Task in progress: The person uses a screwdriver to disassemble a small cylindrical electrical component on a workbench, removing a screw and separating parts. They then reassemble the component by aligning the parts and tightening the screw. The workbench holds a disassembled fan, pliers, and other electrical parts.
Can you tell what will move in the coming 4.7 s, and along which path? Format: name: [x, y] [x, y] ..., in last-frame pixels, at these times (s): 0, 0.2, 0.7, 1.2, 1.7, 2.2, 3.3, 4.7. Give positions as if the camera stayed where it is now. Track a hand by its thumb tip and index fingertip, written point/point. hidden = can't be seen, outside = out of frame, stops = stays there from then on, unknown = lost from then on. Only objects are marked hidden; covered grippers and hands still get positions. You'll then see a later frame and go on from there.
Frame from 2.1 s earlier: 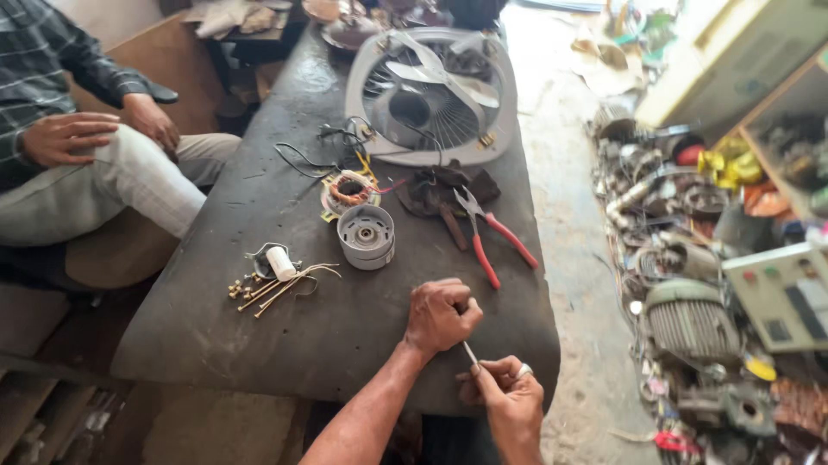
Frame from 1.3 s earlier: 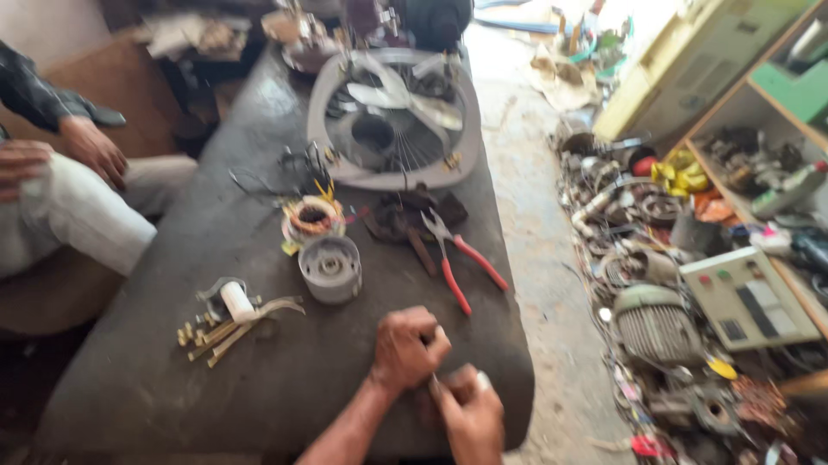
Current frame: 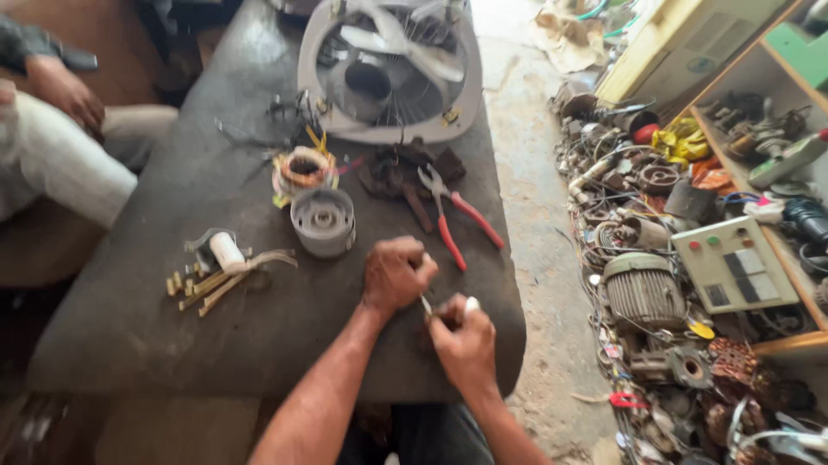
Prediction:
folded brown sandpaper strip: [432, 319] [438, 308] [429, 301] [423, 332] [421, 311] [428, 309] [421, 334] [429, 312]

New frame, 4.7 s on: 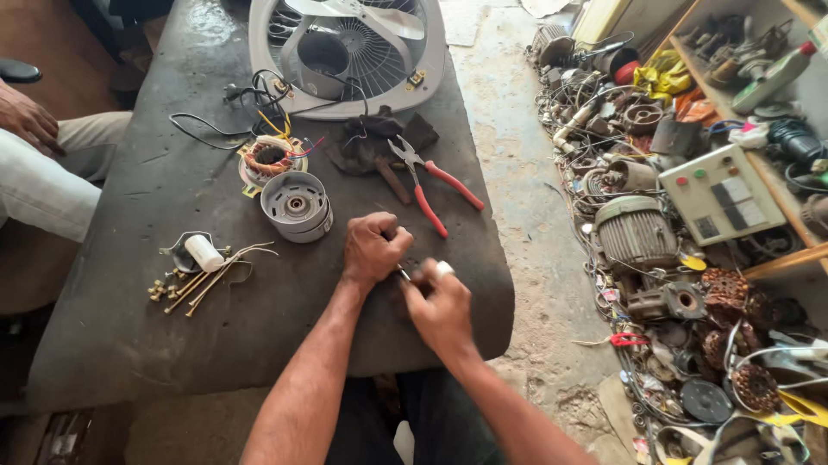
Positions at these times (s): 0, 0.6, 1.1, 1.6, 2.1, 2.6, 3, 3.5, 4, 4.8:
folded brown sandpaper strip: [417, 283] [413, 296] hidden hidden hidden [470, 320] [411, 209] [425, 241] stops
left hand: [403, 229]/[387, 238] [404, 228]/[388, 237] [401, 230]/[385, 239] [401, 229]/[384, 239] [406, 228]/[387, 236] [405, 231]/[389, 242] [408, 221]/[404, 239] stops
right hand: [409, 277]/[420, 284] [409, 278]/[417, 286] [408, 279]/[415, 284] [403, 286]/[405, 286] [407, 285]/[411, 284] [478, 314]/[481, 317] [427, 214]/[423, 196] [427, 286]/[430, 265] [427, 288]/[433, 295] [421, 278]/[421, 285]

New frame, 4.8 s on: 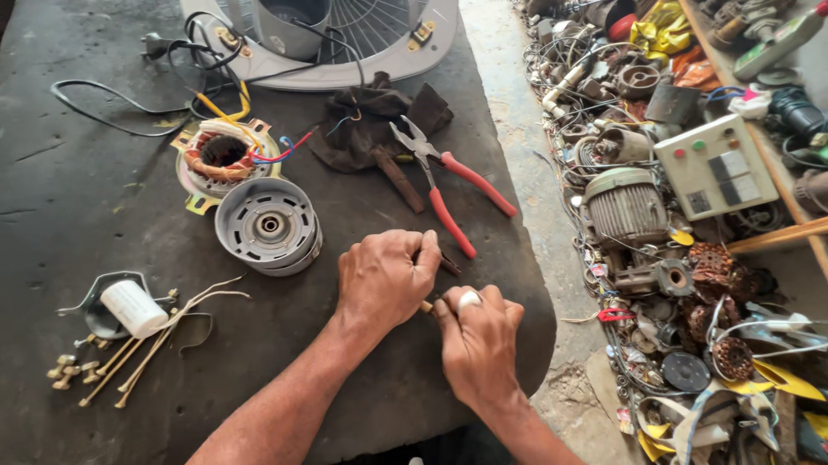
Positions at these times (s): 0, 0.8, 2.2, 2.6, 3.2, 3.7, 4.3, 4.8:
motor rotor with steel shaft: [424, 306] [423, 291] [428, 294] [401, 310] [402, 305] stops
left hand: [432, 233]/[421, 259] [430, 238]/[406, 250] [436, 311]/[434, 260] [409, 324]/[405, 268] [416, 319]/[407, 268] [414, 315]/[408, 273] [415, 319]/[406, 273] [418, 317]/[406, 285]
right hand: [439, 304]/[440, 311] [453, 268]/[456, 243] [470, 286]/[466, 262] [443, 307]/[444, 273] [425, 308]/[419, 294] [433, 305]/[419, 285] [424, 296]/[428, 287] [430, 301]/[435, 299]

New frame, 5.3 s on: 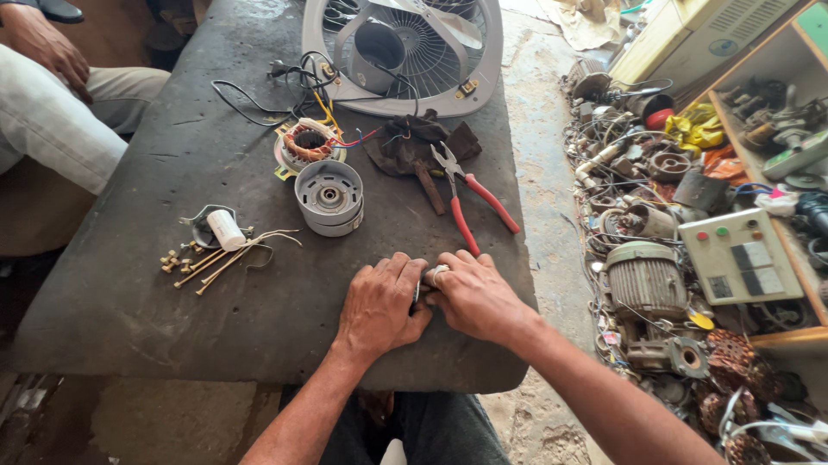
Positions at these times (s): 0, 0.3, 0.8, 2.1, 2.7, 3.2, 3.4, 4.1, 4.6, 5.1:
small grey washers: hidden hidden hidden hidden hidden hidden hidden [458, 327] [368, 295] [283, 266]
left hand: [420, 305]/[421, 265] [421, 309]/[423, 268] [419, 309]/[422, 277] [417, 312]/[423, 277] [423, 325]/[431, 285] [423, 323]/[434, 287] [424, 323]/[433, 286] [423, 320]/[431, 286] [437, 302]/[435, 281] [441, 309]/[435, 283]
right hand: [433, 297]/[431, 285] [427, 298]/[429, 287] [429, 301]/[432, 293] [425, 306]/[431, 287] [434, 310]/[435, 304] [447, 313]/[453, 286] [435, 321]/[441, 295] [456, 316]/[459, 314] [284, 277]/[287, 260] [299, 279]/[292, 250]

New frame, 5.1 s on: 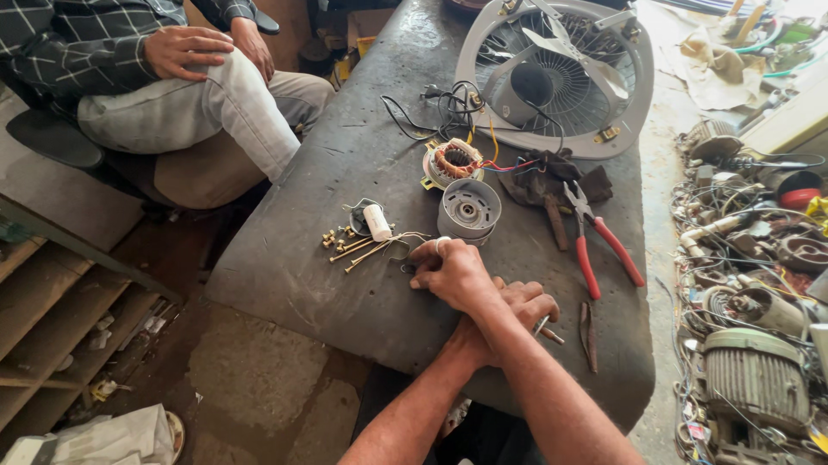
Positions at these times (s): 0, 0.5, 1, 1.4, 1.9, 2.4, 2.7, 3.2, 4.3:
left hand: [548, 346]/[546, 319] [532, 353]/[549, 318] [522, 350]/[544, 314] [524, 352]/[541, 319] [528, 351]/[543, 317] [528, 345]/[542, 311] [526, 348]/[540, 315] stops
right hand: [415, 283]/[413, 255] [615, 329]/[615, 315] [536, 347]/[556, 326] [532, 344]/[545, 330] [542, 337]/[549, 335] [539, 336]/[555, 325] [532, 337]/[544, 331] [543, 337]/[549, 350] [545, 340]/[551, 355]

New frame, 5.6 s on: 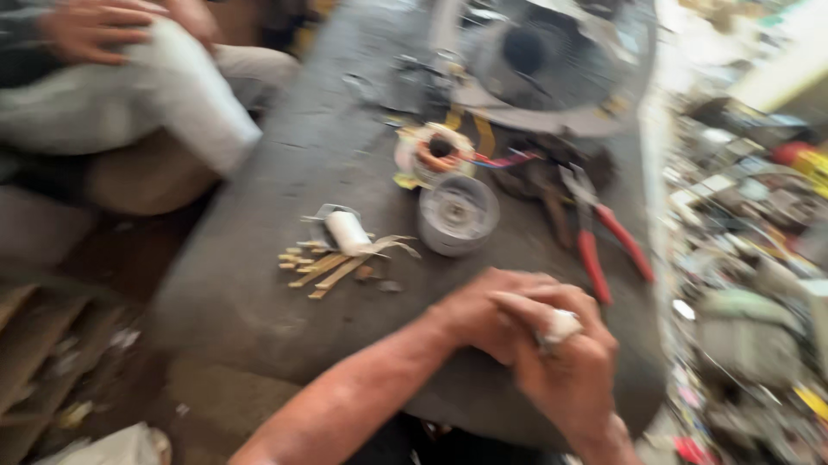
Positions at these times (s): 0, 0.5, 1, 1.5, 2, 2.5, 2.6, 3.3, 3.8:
motor rotor with steel shaft: hidden [548, 322] [553, 327] [549, 328] [545, 334] [577, 381] [581, 408] [567, 418] [559, 404]
folded brown sandpaper strip: [629, 328] [629, 328] [642, 339] [621, 352] [592, 327] [616, 389] [613, 415] [609, 446] [609, 444]
left hand: [539, 355]/[562, 316] [551, 312]/[559, 268] [570, 306]/[552, 299] [577, 301]/[552, 300] [579, 307]/[558, 309] [613, 349]/[593, 350] [619, 372]/[587, 370] [598, 373]/[563, 372] [592, 371]/[560, 367]
right hand: [506, 321]/[503, 298] [629, 367]/[630, 351] [596, 356]/[599, 333] [608, 371]/[609, 360] [551, 359]/[564, 343] [580, 400]/[594, 392] [582, 418]/[593, 412] [555, 410]/[558, 409] [556, 405]/[565, 410]

